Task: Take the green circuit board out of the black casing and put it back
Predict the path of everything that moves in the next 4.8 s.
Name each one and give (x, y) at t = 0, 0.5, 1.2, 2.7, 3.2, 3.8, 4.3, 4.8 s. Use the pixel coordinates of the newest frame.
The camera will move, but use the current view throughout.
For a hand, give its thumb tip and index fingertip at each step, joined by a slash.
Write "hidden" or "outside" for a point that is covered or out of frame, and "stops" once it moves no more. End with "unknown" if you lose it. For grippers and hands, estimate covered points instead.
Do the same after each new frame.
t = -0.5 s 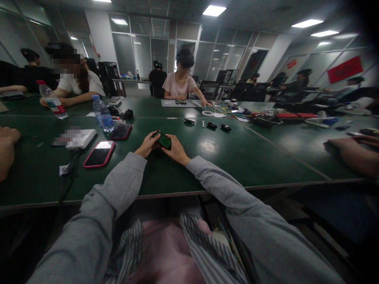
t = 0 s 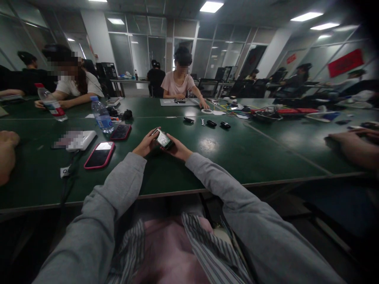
green circuit board: (163, 140) (160, 141) (155, 143) (147, 134) (148, 136) (148, 136) (149, 134) (151, 130)
black casing: (165, 142) (159, 138) (160, 135) (175, 126) (167, 131) (165, 139) (162, 142) (162, 142)
left hand: (159, 132)/(160, 128) (155, 128)/(166, 134) (153, 129)/(161, 133) (140, 126)/(153, 125) (141, 126)/(152, 126) (142, 126)/(150, 127) (139, 124)/(150, 126) (140, 120)/(153, 119)
right hand: (166, 134)/(163, 137) (158, 137)/(165, 133) (159, 135)/(162, 132) (181, 124)/(171, 127) (169, 130)/(168, 129) (166, 135)/(166, 139) (175, 131)/(172, 131) (153, 141)/(152, 127)

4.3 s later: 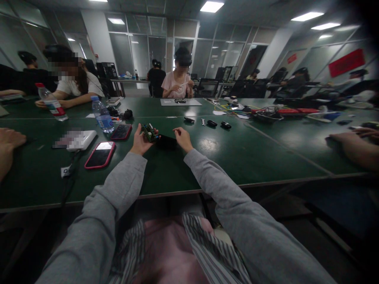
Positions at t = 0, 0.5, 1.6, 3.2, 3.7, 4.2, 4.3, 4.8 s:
green circuit board: (149, 133) (152, 130) (163, 132) hidden hidden hidden (240, 128) (160, 132)
black casing: (168, 143) (168, 143) (168, 143) (168, 143) (217, 133) (236, 130) (239, 129) (161, 135)
left hand: (140, 124)/(150, 126) (141, 120)/(154, 119) (131, 125)/(141, 124) (131, 127)/(139, 126) (131, 128)/(140, 126) (133, 128)/(141, 127) (135, 127)/(142, 127) (159, 131)/(157, 129)
right hand: (175, 131)/(172, 131) (154, 141)/(152, 126) (163, 137)/(163, 128) unknown

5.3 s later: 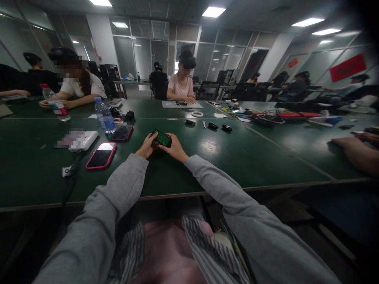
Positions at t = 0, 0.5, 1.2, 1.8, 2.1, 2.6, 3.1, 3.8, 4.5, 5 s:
green circuit board: (162, 138) (160, 140) (172, 139) (166, 137) (162, 133) (166, 134) (170, 134) (163, 137) (157, 139) (153, 141)
black casing: (162, 140) (160, 141) (172, 139) (164, 137) (160, 134) (166, 136) (172, 139) (163, 139) (173, 133) (176, 136)
left hand: (159, 132)/(157, 132) (158, 132)/(157, 132) (167, 146)/(169, 135) (166, 140)/(168, 138) (167, 140)/(167, 135) (158, 132)/(160, 133) (168, 137)/(171, 142) (156, 131)/(168, 136) (149, 131)/(162, 132) (151, 130)/(164, 132)
right hand: (160, 147)/(165, 134) (163, 139)/(165, 138) (179, 129)/(177, 137) (170, 135)/(172, 133) (163, 143)/(165, 131) (169, 143)/(171, 131) (176, 129)/(170, 135) (161, 140)/(164, 130) (176, 127)/(172, 130) (176, 127)/(167, 133)

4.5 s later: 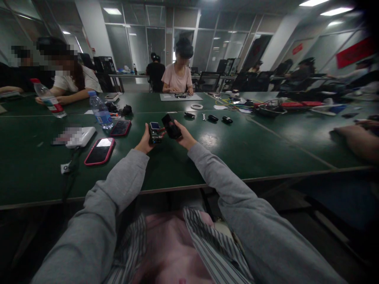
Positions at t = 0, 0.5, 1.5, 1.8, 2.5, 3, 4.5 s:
green circuit board: (155, 133) (151, 135) (150, 132) (149, 129) (146, 126) (149, 128) (168, 131)
black casing: (171, 126) (174, 128) (174, 125) (173, 125) (172, 136) (172, 142) (167, 143)
left hand: (146, 124)/(160, 125) (148, 123)/(162, 125) (145, 125)/(149, 125) (146, 121)/(148, 122) (143, 120)/(152, 117) (143, 119)/(151, 118) (151, 120)/(154, 120)
right hand: (174, 120)/(170, 123) (174, 119)/(165, 126) (176, 125)/(178, 122) (177, 119)/(174, 120) (168, 131)/(167, 133) (167, 137)/(166, 136) (166, 135)/(167, 121)

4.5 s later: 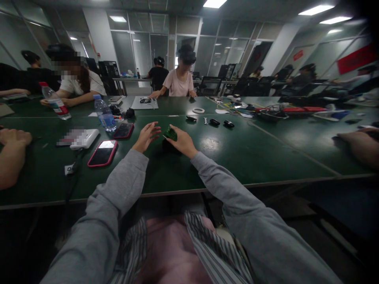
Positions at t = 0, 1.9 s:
green circuit board: (171, 134) (152, 134)
left hand: (155, 123)/(157, 123) (142, 124)/(154, 129)
right hand: (169, 139)/(170, 125) (251, 126)/(275, 117)

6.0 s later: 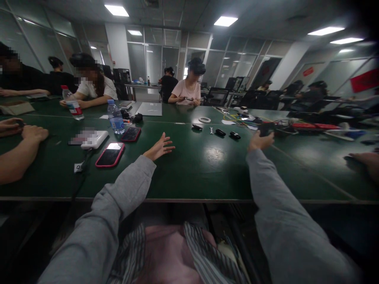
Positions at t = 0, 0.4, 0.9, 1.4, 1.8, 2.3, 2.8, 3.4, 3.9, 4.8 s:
black casing: (266, 129) (167, 139) (166, 143) (171, 141) (167, 141) (160, 140) (169, 138) (167, 139) (172, 140) (165, 141)
left hand: (164, 133)/(170, 137) (161, 129)/(167, 134) (159, 128)/(167, 132) (158, 131)/(165, 136) (162, 132)/(170, 137) (153, 131)/(166, 130) (153, 128)/(164, 134) (161, 135)/(163, 134) (168, 136)/(167, 135) (156, 135)/(168, 136)
right hand: (253, 126)/(265, 124) (168, 145)/(168, 132) (175, 135)/(169, 140) (173, 138)/(173, 138) (163, 149)/(169, 134) (166, 141)/(164, 145) (170, 144)/(175, 137) (172, 139)/(179, 132) (174, 143)/(177, 135) (167, 148)/(166, 137)

